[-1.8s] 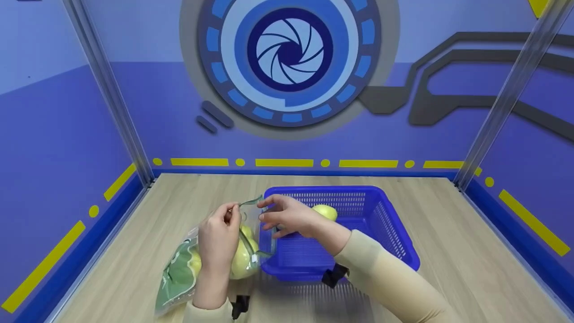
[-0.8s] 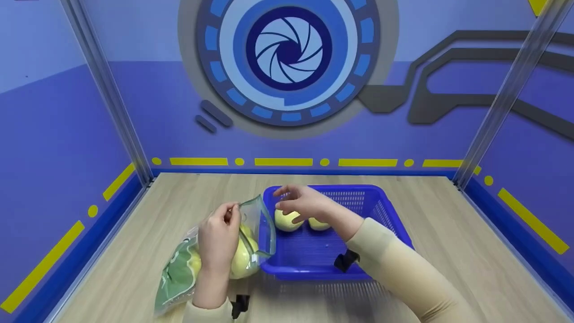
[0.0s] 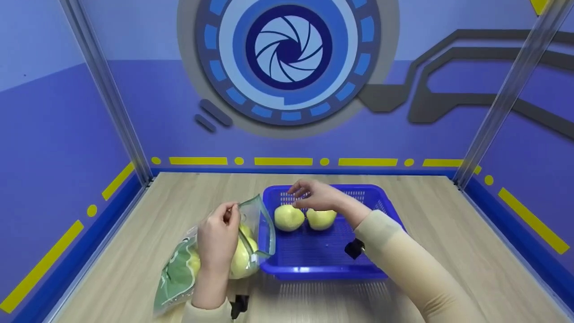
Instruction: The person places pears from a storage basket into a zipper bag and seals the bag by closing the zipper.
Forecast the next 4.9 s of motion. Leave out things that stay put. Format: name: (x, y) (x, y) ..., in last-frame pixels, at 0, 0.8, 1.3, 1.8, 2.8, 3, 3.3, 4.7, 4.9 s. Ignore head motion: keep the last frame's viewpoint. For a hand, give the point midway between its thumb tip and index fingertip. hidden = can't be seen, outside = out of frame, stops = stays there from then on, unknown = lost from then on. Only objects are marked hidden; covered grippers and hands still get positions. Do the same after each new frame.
yellow pear: (321, 218) (321, 218) (320, 217) (320, 219) (320, 217) (320, 215) (318, 211) (307, 201) (305, 203)
right hand: (294, 203) (311, 208) (315, 215) (316, 220) (317, 220) (317, 218) (315, 215) (303, 200) (301, 202)

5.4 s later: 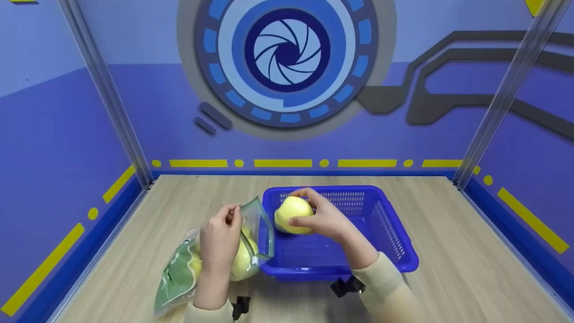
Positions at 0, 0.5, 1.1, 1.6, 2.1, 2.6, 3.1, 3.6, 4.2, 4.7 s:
clear and green zipper bag: (212, 258) (212, 258) (211, 257) (212, 257) (212, 258) (211, 257) (219, 246) (200, 225) (210, 221) (223, 245)
yellow pear: (295, 215) (280, 221) (258, 230) (247, 238) (245, 243) (244, 244) hidden hidden hidden hidden
left hand: (242, 212) (242, 212) (242, 211) (240, 211) (239, 211) (239, 211) (215, 193) (150, 159) (191, 166) (238, 190)
right hand: (292, 212) (278, 217) (257, 224) (253, 225) (272, 223) (270, 240) (263, 222) (235, 171) (262, 199) (288, 221)

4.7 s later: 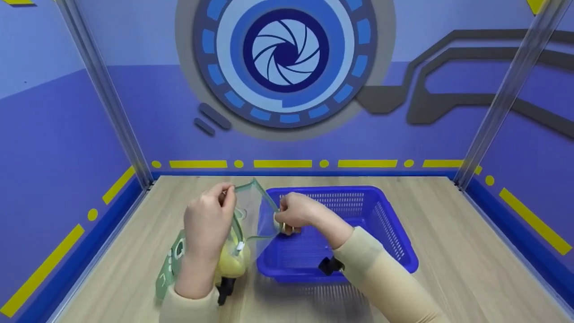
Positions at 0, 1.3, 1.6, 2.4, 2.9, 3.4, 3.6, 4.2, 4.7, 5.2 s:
yellow pear: (287, 221) (287, 221) (287, 219) (285, 220) (288, 216) (290, 203) (291, 199) (291, 196) (279, 213) (261, 231)
left hand: (235, 191) (243, 207) stops
right hand: (286, 223) (286, 209) (284, 216) (284, 227) (287, 220) (289, 207) (290, 202) (291, 197) (280, 213) (258, 232)

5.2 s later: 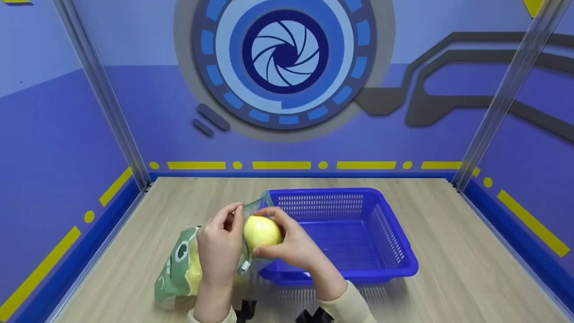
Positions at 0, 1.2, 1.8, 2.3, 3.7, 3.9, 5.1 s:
clear and green zipper bag: (211, 256) (213, 256) (213, 251) (217, 248) (202, 230) (197, 220) (214, 211)
left hand: (246, 211) (247, 211) (249, 242) (234, 254) (165, 197) (144, 187) (155, 182)
right hand: (257, 234) (276, 241) (276, 241) (274, 235) (250, 178) (253, 166) (264, 146)

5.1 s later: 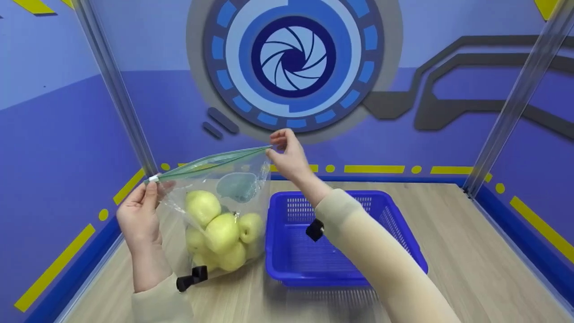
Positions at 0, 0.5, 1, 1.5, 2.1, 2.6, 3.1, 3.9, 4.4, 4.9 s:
clear and green zipper bag: (221, 211) (222, 214) (223, 222) stops
right hand: (270, 148) (205, 166) (173, 181) (185, 180) (203, 177) (215, 174) (229, 173) (252, 170) (264, 168) (273, 166)

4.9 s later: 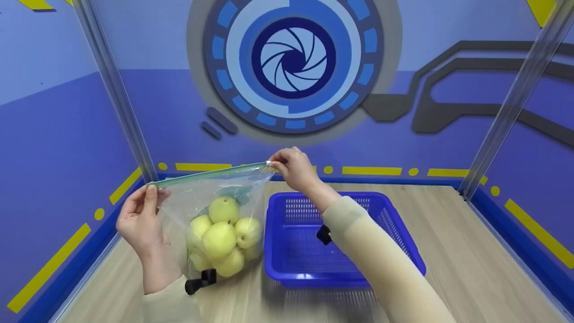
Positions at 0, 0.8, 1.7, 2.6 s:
clear and green zipper bag: (220, 223) (220, 223) (189, 216) (228, 223)
left hand: (158, 187) (157, 189) (236, 186) (210, 204)
right hand: (273, 167) (239, 246) (215, 235) (251, 216)

